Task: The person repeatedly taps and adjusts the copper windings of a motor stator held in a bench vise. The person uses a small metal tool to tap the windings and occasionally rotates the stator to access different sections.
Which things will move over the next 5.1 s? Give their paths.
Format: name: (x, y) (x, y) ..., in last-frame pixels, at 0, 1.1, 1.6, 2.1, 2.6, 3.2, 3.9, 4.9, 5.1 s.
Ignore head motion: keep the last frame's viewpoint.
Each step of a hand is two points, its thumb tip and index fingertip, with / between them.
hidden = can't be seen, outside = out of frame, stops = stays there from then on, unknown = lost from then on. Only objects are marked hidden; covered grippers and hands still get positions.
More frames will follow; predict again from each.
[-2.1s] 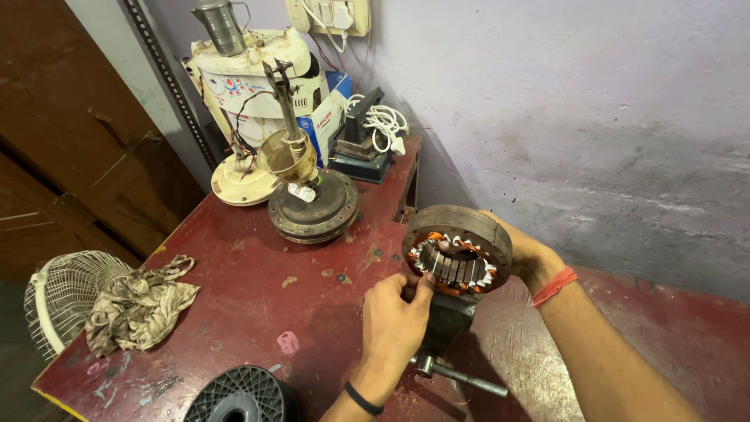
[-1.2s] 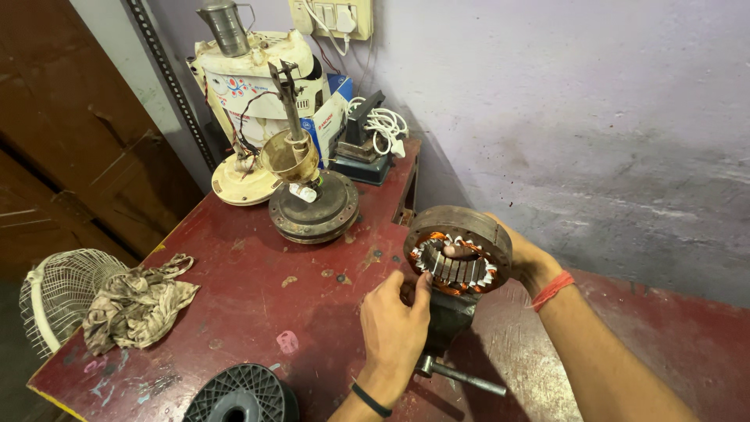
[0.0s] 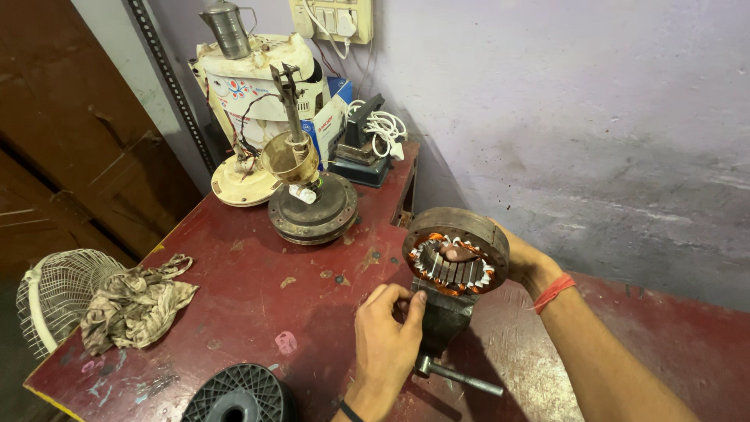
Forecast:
thin copper wire strand: (415, 293) hidden hidden hidden hidden hidden hidden (369, 326) (412, 281)
left hand: (423, 292)/(410, 301) (428, 284)/(411, 237) (422, 286)/(422, 240) (429, 291)/(430, 240) (426, 278)/(428, 240) (421, 274)/(426, 237) (419, 279)/(426, 235) (413, 282)/(428, 242) (412, 283)/(427, 243)
right hand: (453, 256)/(442, 230) (453, 255)/(446, 242) (461, 246)/(452, 234) (513, 272)/(494, 229) (434, 283)/(449, 256) (436, 284)/(448, 259) (452, 279)/(471, 245) (415, 295)/(427, 281) (413, 294)/(425, 282)

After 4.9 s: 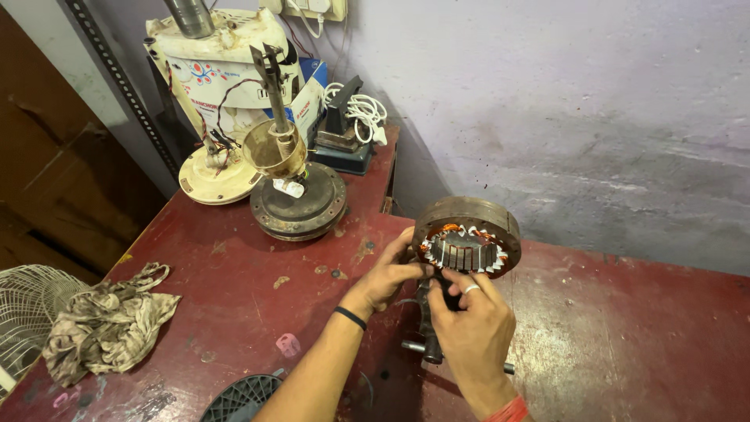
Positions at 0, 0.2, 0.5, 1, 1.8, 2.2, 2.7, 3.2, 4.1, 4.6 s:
thin copper wire strand: (384, 319) (426, 270) hidden hidden hidden hidden hidden hidden (363, 376) (314, 362)
left hand: (425, 271)/(435, 230) (424, 272)/(434, 231) (428, 268)/(431, 230) (433, 271)/(433, 228) (434, 260)/(440, 214) (425, 265)/(426, 224) (442, 277)/(428, 236) (401, 339)/(403, 337) (326, 394)/(348, 361) (311, 366)/(299, 356)
right hand: (434, 285)/(445, 269) (432, 284)/(442, 271) (432, 290)/(440, 273) (486, 281)/(543, 242) (447, 269)/(456, 235) (448, 269)/(459, 235) (452, 272)/(460, 244) (451, 272)/(466, 239) (417, 312)/(416, 285) (363, 378)/(360, 350)

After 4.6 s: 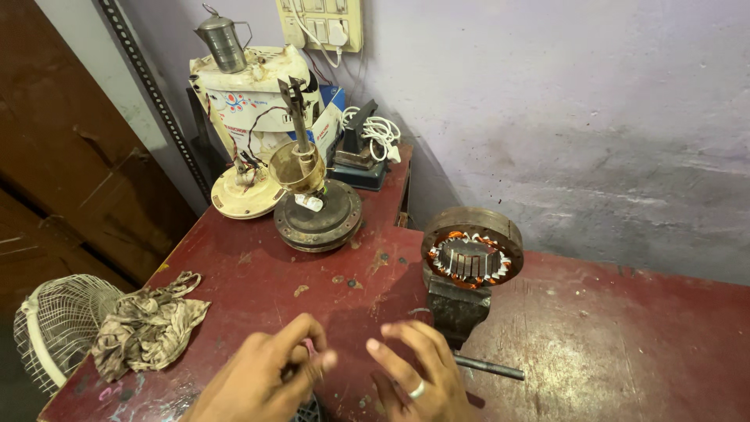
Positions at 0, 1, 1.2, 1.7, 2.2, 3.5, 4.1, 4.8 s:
thin copper wire strand: (330, 355) (312, 311) (290, 301) (278, 319) (323, 315) (456, 293) (453, 276) (452, 277)
left hand: (328, 358)/(317, 351) (187, 317)/(203, 287) (125, 279)/(130, 263) (64, 291)/(37, 289) (204, 297)/(177, 264) (467, 293)/(453, 304) (456, 290)/(453, 270) (455, 286)/(453, 279)
right hand: (375, 373)/(371, 343) (429, 332)/(427, 320) (444, 328)/(442, 319) (459, 329)/(455, 326) (442, 335)/(442, 327) (467, 222)/(456, 224) (467, 244)/(453, 232) (470, 245)/(459, 224)

